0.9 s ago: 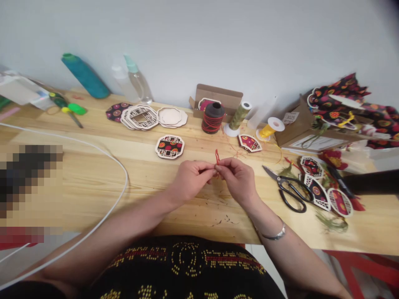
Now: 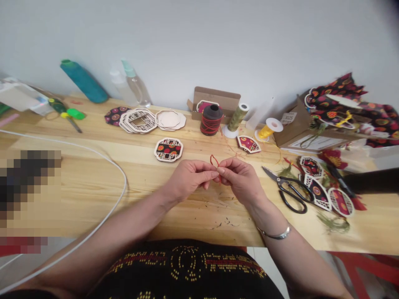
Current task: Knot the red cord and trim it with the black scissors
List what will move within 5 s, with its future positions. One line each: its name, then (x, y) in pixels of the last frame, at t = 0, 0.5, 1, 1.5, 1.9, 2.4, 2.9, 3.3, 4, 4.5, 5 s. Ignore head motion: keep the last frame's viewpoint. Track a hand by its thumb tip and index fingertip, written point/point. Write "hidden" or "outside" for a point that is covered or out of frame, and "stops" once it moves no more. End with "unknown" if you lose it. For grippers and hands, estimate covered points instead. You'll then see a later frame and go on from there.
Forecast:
left hand: (219, 174)/(222, 175) (220, 174)/(221, 176) (217, 168)/(218, 172) (216, 166)/(217, 171) (215, 166)/(216, 167) (215, 167)/(214, 167) (215, 165)/(215, 166) (216, 167)/(215, 171) (218, 175)/(219, 180) (218, 172)/(219, 177) (217, 172)/(219, 176)
right hand: (217, 168)/(219, 169) (217, 169)/(218, 171) (220, 169)/(216, 170) (222, 167)/(220, 159) (223, 166)/(220, 169) (215, 173)/(214, 175) (225, 163)/(220, 164) (215, 170)/(214, 172) (214, 172)/(212, 169) (219, 163)/(218, 171) (215, 171)/(212, 167)

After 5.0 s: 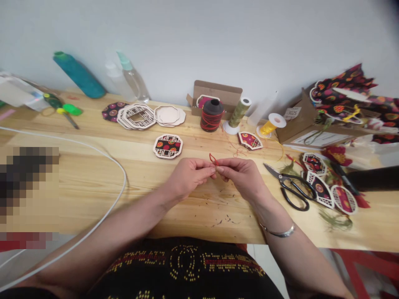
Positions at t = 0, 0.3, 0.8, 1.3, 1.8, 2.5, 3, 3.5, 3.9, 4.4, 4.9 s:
left hand: (218, 169)/(219, 173) (219, 169)/(220, 172) (219, 168)/(220, 170) (218, 167)/(220, 168) (218, 167)/(220, 169) (215, 172)/(218, 172) (213, 174)/(216, 175) (210, 166)/(213, 165) (212, 169)/(217, 159) (215, 168)/(217, 176) (216, 164)/(216, 168)
right hand: (215, 167)/(213, 163) (217, 167)/(216, 166) (220, 165)/(218, 167) (221, 163)/(219, 167) (222, 163)/(219, 166) (218, 165)/(217, 167) (217, 166)/(216, 166) (219, 163)/(220, 164) (218, 165)/(218, 165) stops

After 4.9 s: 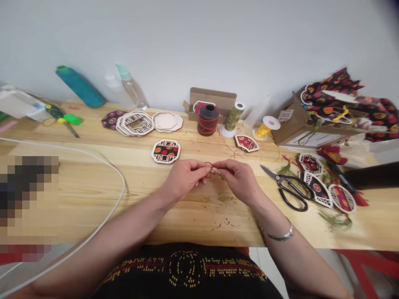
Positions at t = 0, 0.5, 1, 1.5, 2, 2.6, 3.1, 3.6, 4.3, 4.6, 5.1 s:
left hand: (213, 168)/(213, 172) (211, 164)/(211, 166) (212, 166)/(211, 166) (211, 165)/(211, 166) (215, 172)/(215, 173) (214, 170)/(213, 173) (213, 169)/(212, 174) (213, 167)/(214, 172) (211, 172)/(216, 173) (210, 173)/(215, 173) (209, 176)/(216, 169)
right hand: (217, 170)/(210, 168) (219, 167)/(215, 169) (212, 176)/(210, 173) (222, 163)/(219, 166) (209, 171)/(214, 166) (210, 171)/(210, 167) (213, 170)/(213, 171) (217, 168)/(215, 171) stops

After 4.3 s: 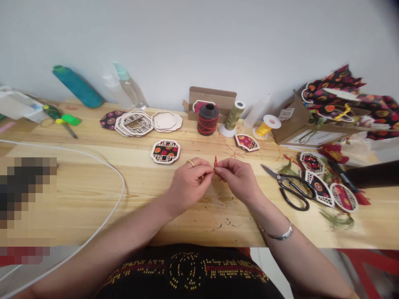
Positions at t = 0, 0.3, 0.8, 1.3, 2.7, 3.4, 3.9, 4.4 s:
left hand: (211, 172)/(216, 173) (211, 173)/(216, 173) (209, 176)/(216, 168) (209, 173)/(214, 161) (210, 166)/(212, 171) (212, 167)/(213, 167) (211, 164)/(211, 170) (214, 171)/(215, 175)
right hand: (215, 169)/(215, 171) (215, 168)/(214, 171) (217, 168)/(214, 171) (218, 169)/(213, 171) (218, 169)/(214, 171) (213, 176)/(210, 178) (221, 164)/(216, 168) (209, 173)/(208, 167)

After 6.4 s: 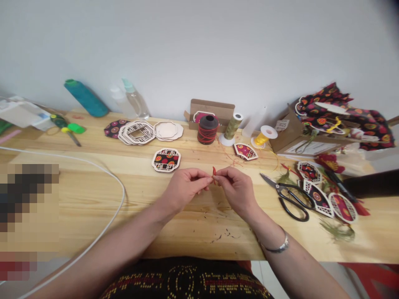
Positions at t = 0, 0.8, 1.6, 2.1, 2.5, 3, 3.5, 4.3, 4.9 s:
right hand: (216, 176)/(214, 178) (214, 176)/(212, 179) (216, 178)/(211, 180) (216, 179)/(211, 182) (216, 179)/(211, 182) (216, 179)/(211, 178) (217, 177)/(213, 179) (212, 186)/(210, 189) (210, 180)/(212, 174)

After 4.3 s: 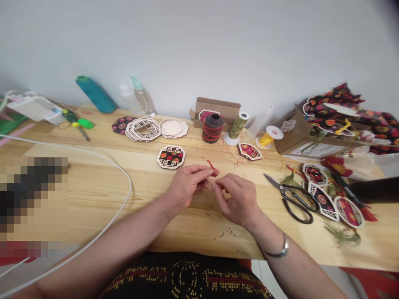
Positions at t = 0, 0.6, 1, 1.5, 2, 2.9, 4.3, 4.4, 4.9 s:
left hand: (216, 171)/(217, 172) (216, 171)/(216, 172) (218, 172)/(217, 173) (217, 172)/(216, 175) (217, 174)/(218, 175) (218, 173)/(216, 175) (221, 177)/(218, 186) (221, 177)/(218, 185) (218, 176)/(219, 178)
right hand: (216, 184)/(213, 187) (214, 178)/(216, 172) (215, 176)/(216, 176) (218, 175)/(216, 170) (221, 173)/(222, 175) (217, 183)/(212, 185) (217, 177)/(217, 177) (218, 176)/(217, 177) (223, 172)/(220, 174)

